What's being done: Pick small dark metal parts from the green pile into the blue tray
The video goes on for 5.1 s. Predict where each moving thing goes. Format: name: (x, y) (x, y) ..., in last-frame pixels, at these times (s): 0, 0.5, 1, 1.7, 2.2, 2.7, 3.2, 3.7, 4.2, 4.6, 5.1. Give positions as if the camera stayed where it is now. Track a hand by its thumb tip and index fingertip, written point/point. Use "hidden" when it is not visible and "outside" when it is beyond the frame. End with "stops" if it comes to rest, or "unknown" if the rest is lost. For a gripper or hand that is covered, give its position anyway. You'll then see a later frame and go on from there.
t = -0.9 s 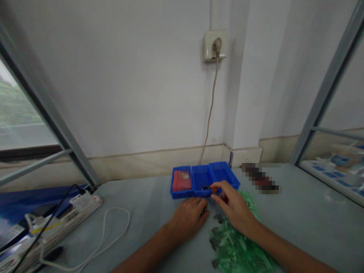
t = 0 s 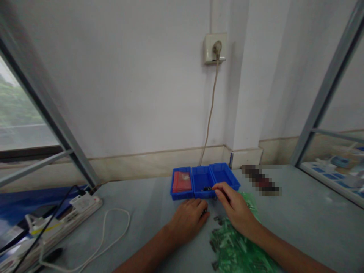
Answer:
right hand: (217, 191)/(212, 191) (216, 192)/(212, 191) (216, 192)/(213, 190) (216, 192)/(213, 191) (216, 193)/(212, 193) (216, 193)/(212, 192) (215, 194)/(212, 194) (213, 197)/(210, 198) (217, 189)/(212, 192) stops

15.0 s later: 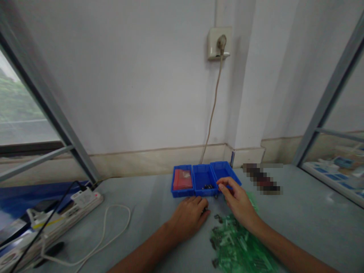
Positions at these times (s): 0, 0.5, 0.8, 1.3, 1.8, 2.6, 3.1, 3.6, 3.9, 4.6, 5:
right hand: (220, 184)/(217, 185) (218, 187)/(217, 184) (219, 185)/(217, 185) (220, 183)/(216, 185) (219, 184)/(217, 185) (218, 185)/(216, 186) (218, 186)/(216, 187) (217, 187)/(215, 189) (217, 189)/(215, 191) (215, 191)/(215, 186) (219, 184)/(216, 185)

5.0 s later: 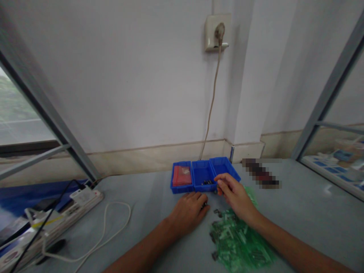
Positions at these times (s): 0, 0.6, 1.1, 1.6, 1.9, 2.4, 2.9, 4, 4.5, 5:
right hand: (218, 180)/(215, 181) (217, 183)/(218, 176) (216, 183)/(215, 180) (218, 179)/(216, 179) (216, 185)/(215, 182) (218, 185)/(213, 181) (214, 193)/(212, 195) (211, 207)/(213, 207) (213, 206)/(212, 206) (215, 188)/(214, 195)

